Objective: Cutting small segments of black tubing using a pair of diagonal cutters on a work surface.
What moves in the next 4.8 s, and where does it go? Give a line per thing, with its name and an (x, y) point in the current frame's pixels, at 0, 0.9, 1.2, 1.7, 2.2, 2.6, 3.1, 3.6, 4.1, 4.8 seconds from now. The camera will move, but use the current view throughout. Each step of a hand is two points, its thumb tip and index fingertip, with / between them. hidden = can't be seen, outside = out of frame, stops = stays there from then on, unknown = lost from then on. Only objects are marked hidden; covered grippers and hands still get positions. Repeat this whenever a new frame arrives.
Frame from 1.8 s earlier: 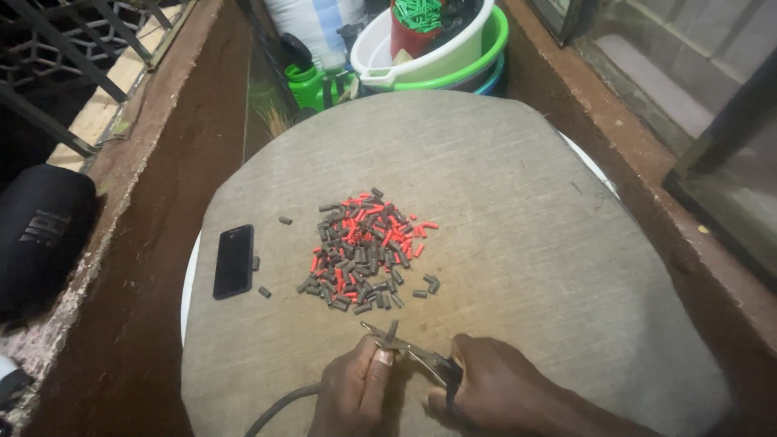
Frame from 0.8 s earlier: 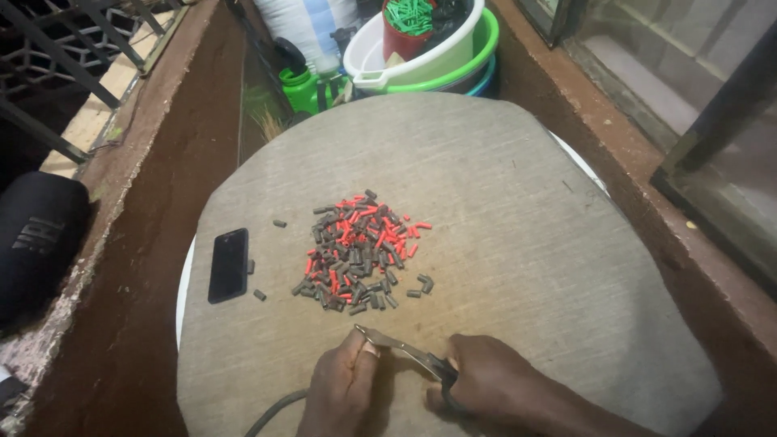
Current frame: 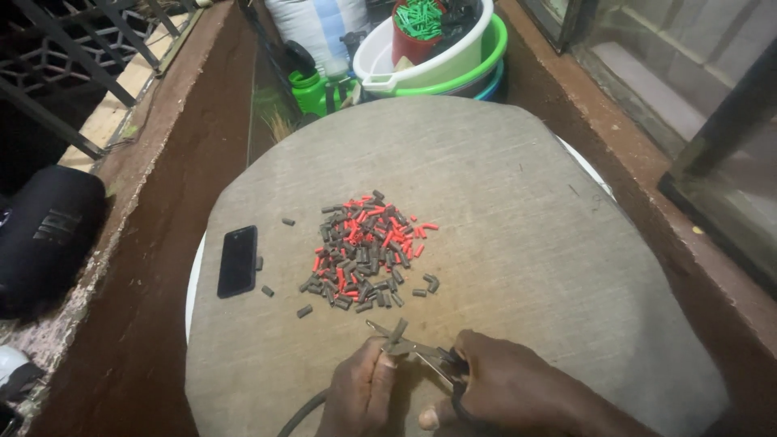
black-handled metal scissors: (432, 358) (420, 355) (424, 351) (451, 354) (440, 353) (431, 351) (431, 357) (427, 354) (435, 356) (454, 356)
left hand: (390, 352)/(408, 355) (386, 342)/(401, 366) (389, 337)/(395, 365) (381, 339)/(398, 322) (398, 348)/(410, 365) (395, 344)/(418, 357) (395, 343)/(414, 369) (391, 343)/(406, 370) (400, 349)/(409, 366) (386, 341)/(392, 315)
right hand: (422, 423)/(459, 381) (406, 402)/(447, 382) (426, 384)/(458, 383) (440, 410)/(482, 384) (428, 415)/(464, 375) (421, 418)/(452, 365) (432, 400)/(462, 385) (411, 399)/(457, 380) (442, 396)/(478, 381) (451, 415)/(495, 375)

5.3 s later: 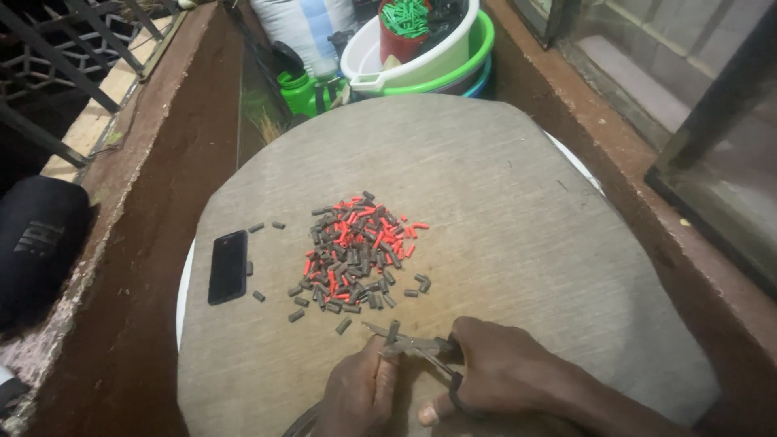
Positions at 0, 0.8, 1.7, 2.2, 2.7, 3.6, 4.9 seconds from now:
black-handled metal scissors: (427, 351) (423, 352) (427, 357) (436, 361) (427, 358) (443, 357) (432, 356)
long black tubing: (318, 410) (325, 402) (319, 403) (319, 396) (313, 397) (320, 388) (282, 423)
left hand: (393, 354)/(395, 359) (391, 354)/(391, 373) (391, 352)/(400, 374) (396, 362)/(404, 374) (390, 355)/(400, 377) (385, 363)/(392, 332) (369, 373)/(377, 360)
right hand: (421, 415)/(451, 361) (419, 416)/(451, 364) (439, 390)/(465, 379) (448, 406)/(477, 381) (425, 405)/(457, 374) (446, 407)/(481, 386) (418, 411)/(456, 382)

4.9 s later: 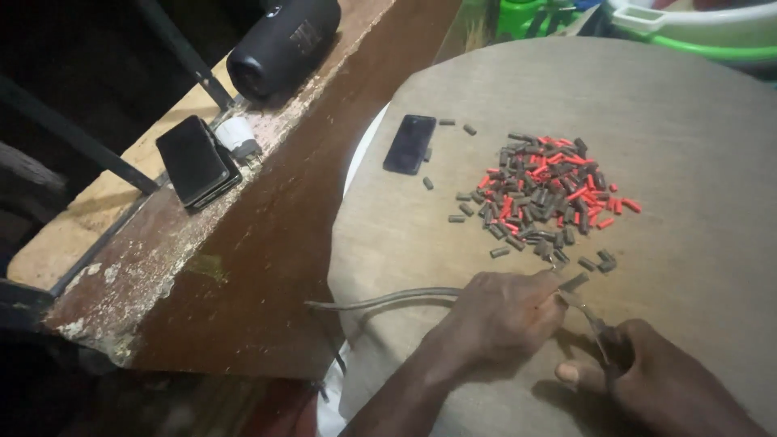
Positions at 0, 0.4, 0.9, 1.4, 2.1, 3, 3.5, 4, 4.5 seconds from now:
black-handled metal scissors: (597, 328) (602, 335) (591, 314) (578, 335) (614, 333) (589, 324) (596, 322) (594, 323) (585, 335)
long black tubing: (439, 291) (449, 292) (451, 280) (450, 277) (469, 301) (454, 293) (461, 292) stops
left hand: (554, 302)/(553, 297) (554, 299)/(535, 312) (537, 297)/(528, 306) (532, 289)/(540, 301) (559, 290)/(565, 309) (543, 298)/(527, 307) (545, 303)/(539, 317) (552, 298)/(551, 309) (544, 294)/(555, 301)
right hand: (558, 364)/(604, 366) (575, 364)/(607, 378) (556, 360)/(606, 345) (562, 378)/(609, 375) (580, 378)/(638, 373) (579, 354)/(615, 360) (565, 370)/(616, 348) (600, 351)/(619, 362) (573, 376)/(619, 375)

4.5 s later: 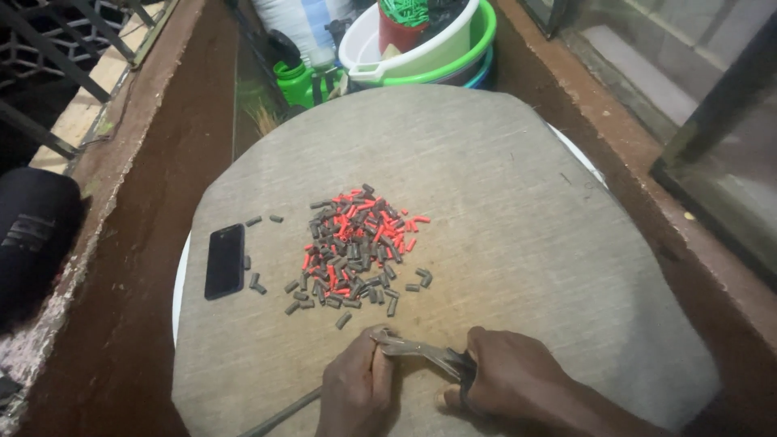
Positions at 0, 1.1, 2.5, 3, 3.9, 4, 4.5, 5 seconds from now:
black-handled metal scissors: (436, 356) (426, 342) (421, 338) (425, 338) (428, 308) (426, 306) (414, 298) (404, 300)
long black tubing: (317, 393) (312, 395) (315, 386) (317, 387) (282, 398) (286, 390) (294, 374) (295, 373)
left hand: (384, 346)/(399, 342) (387, 339)/(390, 359) (384, 339)/(397, 341) (388, 338)/(395, 358) (349, 293)/(361, 300) (358, 292)/(364, 284) (358, 294)/(368, 284) (363, 302)/(378, 303)
right hand: (442, 401)/(477, 370) (413, 403)/(458, 351) (428, 359)/(454, 350) (442, 355)/(461, 358) (429, 349)/(461, 332) (422, 351)/(458, 329) (409, 339)/(442, 317) (390, 347)/(430, 313)

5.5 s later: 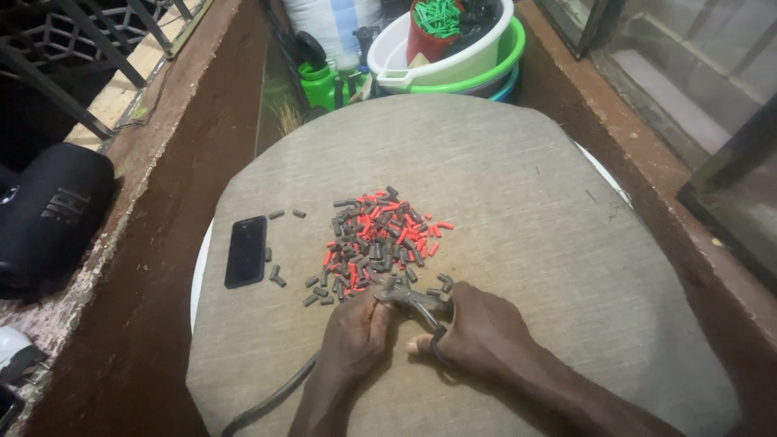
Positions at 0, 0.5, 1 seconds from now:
right hand: (410, 347)/(442, 324) (406, 357)/(432, 337) (437, 325)/(450, 315)

